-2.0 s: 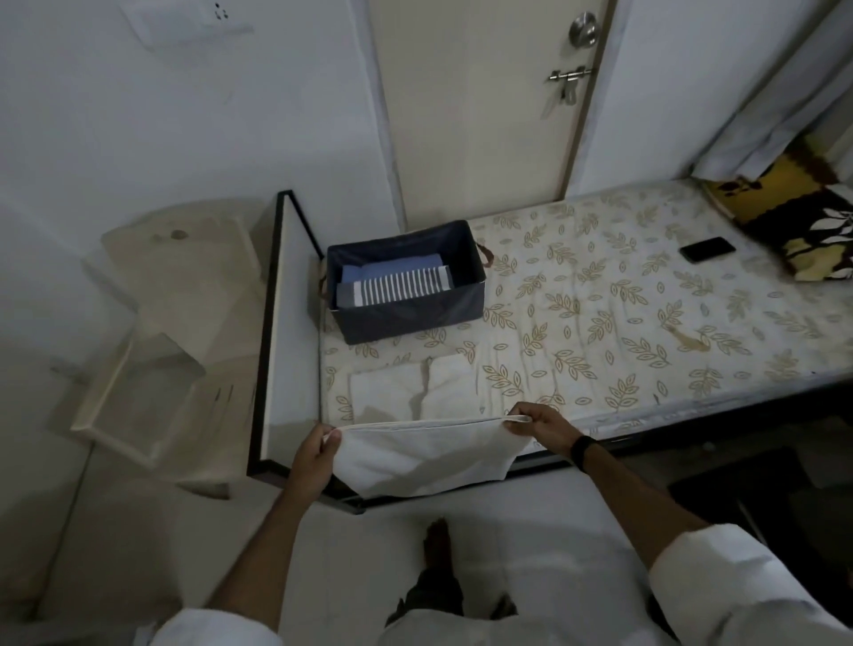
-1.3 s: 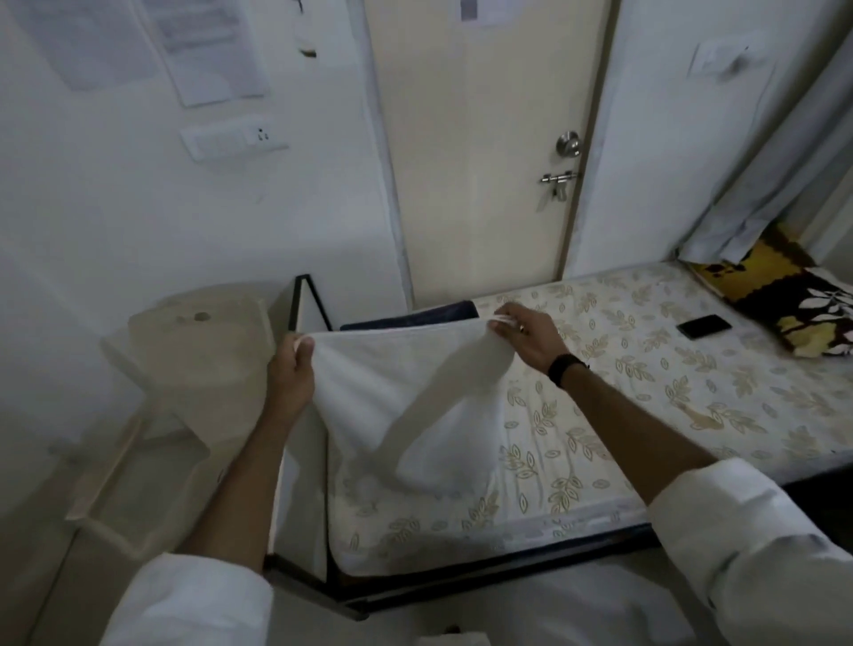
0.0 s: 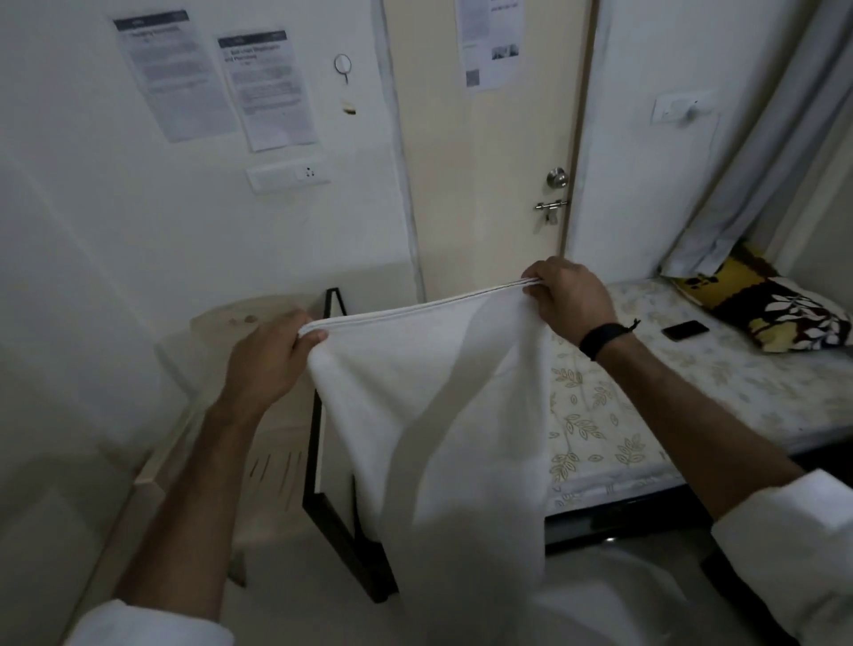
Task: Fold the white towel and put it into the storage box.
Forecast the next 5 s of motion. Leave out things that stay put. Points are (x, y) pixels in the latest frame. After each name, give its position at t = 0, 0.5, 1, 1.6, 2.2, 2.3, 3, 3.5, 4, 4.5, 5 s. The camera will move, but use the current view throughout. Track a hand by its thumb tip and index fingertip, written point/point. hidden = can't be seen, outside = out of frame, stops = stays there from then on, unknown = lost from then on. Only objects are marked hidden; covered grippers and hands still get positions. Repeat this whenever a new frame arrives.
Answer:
white towel: (446, 433) (424, 416) (440, 378) (431, 310) (444, 456) (445, 465) (456, 439) (456, 451) (448, 465) (453, 462) (450, 449)
left hand: (320, 332)/(308, 344) (316, 347)/(308, 350) (334, 271)/(323, 279) (350, 264)/(341, 270) (373, 459)/(363, 471) (379, 473)/(373, 483) (406, 447)/(402, 454) (419, 435)/(415, 447) (423, 431)/(426, 434) (456, 433)/(456, 422) (451, 417)/(446, 419)
right hand: (537, 287)/(530, 285) (544, 309)/(540, 306) (514, 245)/(511, 244) (509, 237)/(506, 236) (521, 422)/(519, 421) (527, 439)/(524, 437) (516, 420)/(516, 419) (496, 423)/(499, 415) (451, 447)/(449, 443) (455, 442)/(458, 447) (455, 439)/(456, 435)

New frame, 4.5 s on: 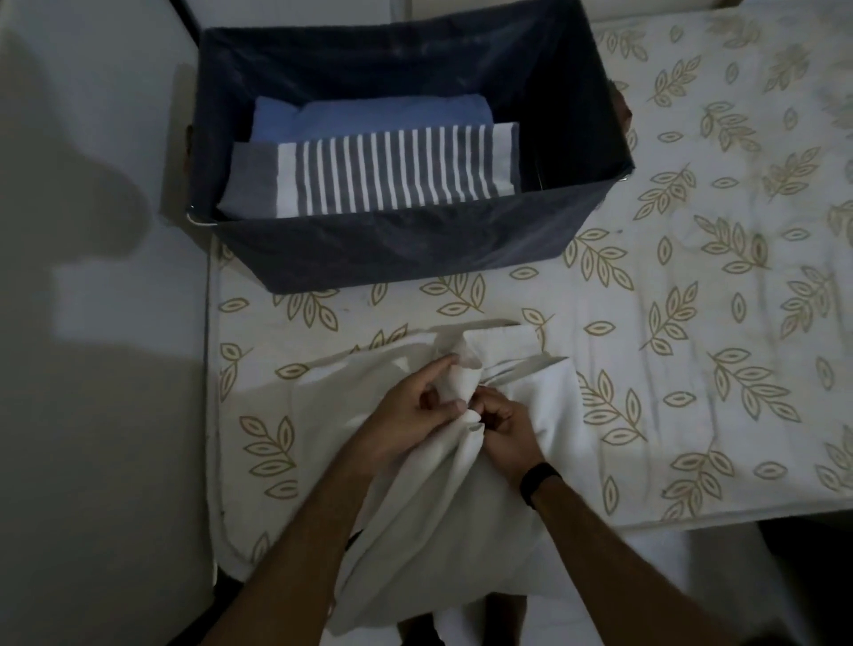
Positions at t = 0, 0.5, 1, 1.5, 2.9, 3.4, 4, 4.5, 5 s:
left hand: (464, 404)/(464, 365) (460, 388)/(442, 386) (453, 396)/(448, 391) (395, 454)/(380, 424) (431, 386)/(438, 381) (293, 363)/(284, 378) (316, 418)/(309, 411) (365, 435)/(380, 366) (278, 371)/(250, 348)
right hand: (455, 420)/(462, 427) (461, 431)/(466, 428) (465, 443)/(468, 423) (482, 442)/(472, 428) (483, 456)/(506, 460) (465, 452)/(473, 455) (444, 436)/(451, 444) (420, 446)/(435, 450) (385, 417)/(388, 409)

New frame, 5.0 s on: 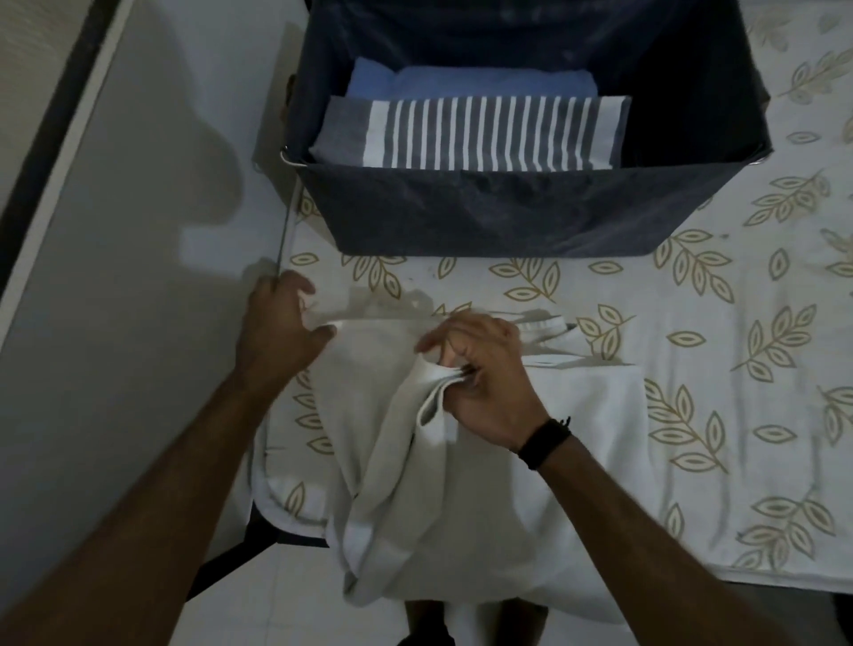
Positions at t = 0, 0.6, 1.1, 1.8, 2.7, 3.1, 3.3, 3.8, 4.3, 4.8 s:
white towel: (480, 466) (474, 469) (473, 465) (464, 450) (470, 499) (476, 522) (478, 540) (479, 597) (487, 486) (458, 371)
left hand: (339, 324)/(317, 298) (392, 383)/(386, 364) (385, 375)/(379, 354) (420, 404)/(398, 353) (396, 547)/(315, 532) (382, 595)/(366, 571) (370, 609)/(353, 590) (335, 643)/(338, 623) (357, 509)/(334, 512) (361, 314)/(342, 341)
right hand: (441, 386)/(448, 377) (496, 402)/(506, 371) (519, 388)/(538, 377) (501, 418)/(530, 363) (587, 552)/(635, 528) (599, 587)/(614, 582) (608, 616)/(603, 593) (664, 626)/(649, 608) (634, 520)/(646, 484) (577, 309)/(595, 316)

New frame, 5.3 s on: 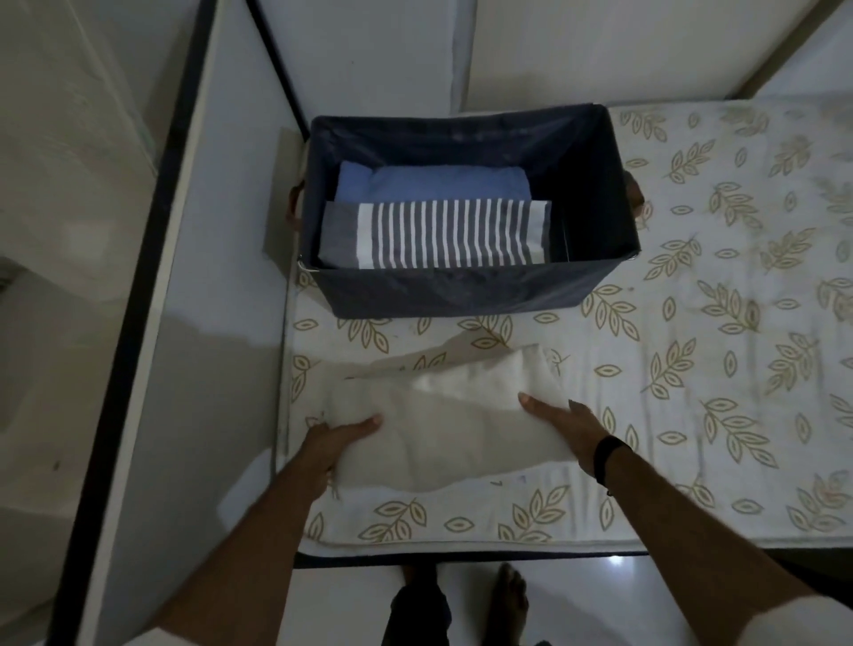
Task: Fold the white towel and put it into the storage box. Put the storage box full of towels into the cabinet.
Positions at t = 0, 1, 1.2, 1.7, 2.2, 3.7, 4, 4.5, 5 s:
white towel: (448, 424) (476, 145) (449, 148) (439, 171) (452, 178) (468, 326) (495, 293) hidden hidden
dark fabric storage box: (464, 218) (464, 218) (464, 218) (464, 218) (464, 219) (452, 368) (467, 358) hidden hidden
left hand: (381, 417)/(364, 414) (377, 141)/(357, 151) (357, 139)/(331, 150) (380, 199)/(359, 180) (432, 273)/(345, 273) (332, 397)/(349, 433) (283, 404)/(315, 445) unknown
right hand: (520, 399)/(527, 403) (577, 128)/(573, 143) (530, 132)/(538, 158) (497, 200)/(506, 177) (556, 265)/(568, 284) (554, 329)/(564, 340) (612, 288)/(632, 301) unknown

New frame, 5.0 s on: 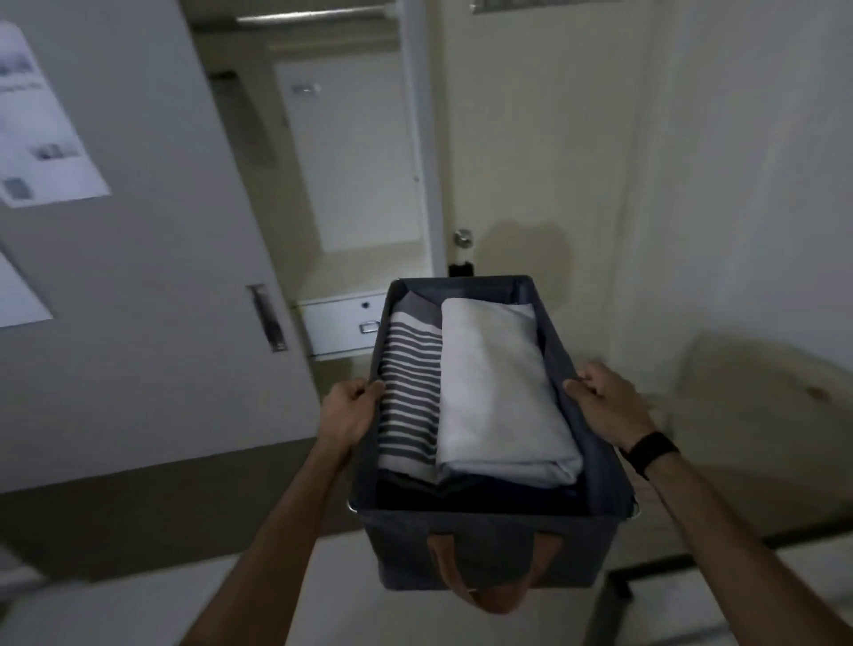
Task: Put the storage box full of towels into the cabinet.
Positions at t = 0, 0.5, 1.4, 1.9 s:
white towel: (500, 389) (368, 285) (363, 224) (358, 214)
dark fabric storage box: (482, 433) (362, 327) (365, 258) (357, 247)
left hand: (380, 382)/(366, 407) (276, 288)/(271, 304) (326, 240)/(324, 242) (320, 228)/(317, 231)
right hand: (567, 383)/(578, 398) (414, 267)/(420, 275) (379, 212)/(387, 225) (364, 222)/(376, 229)

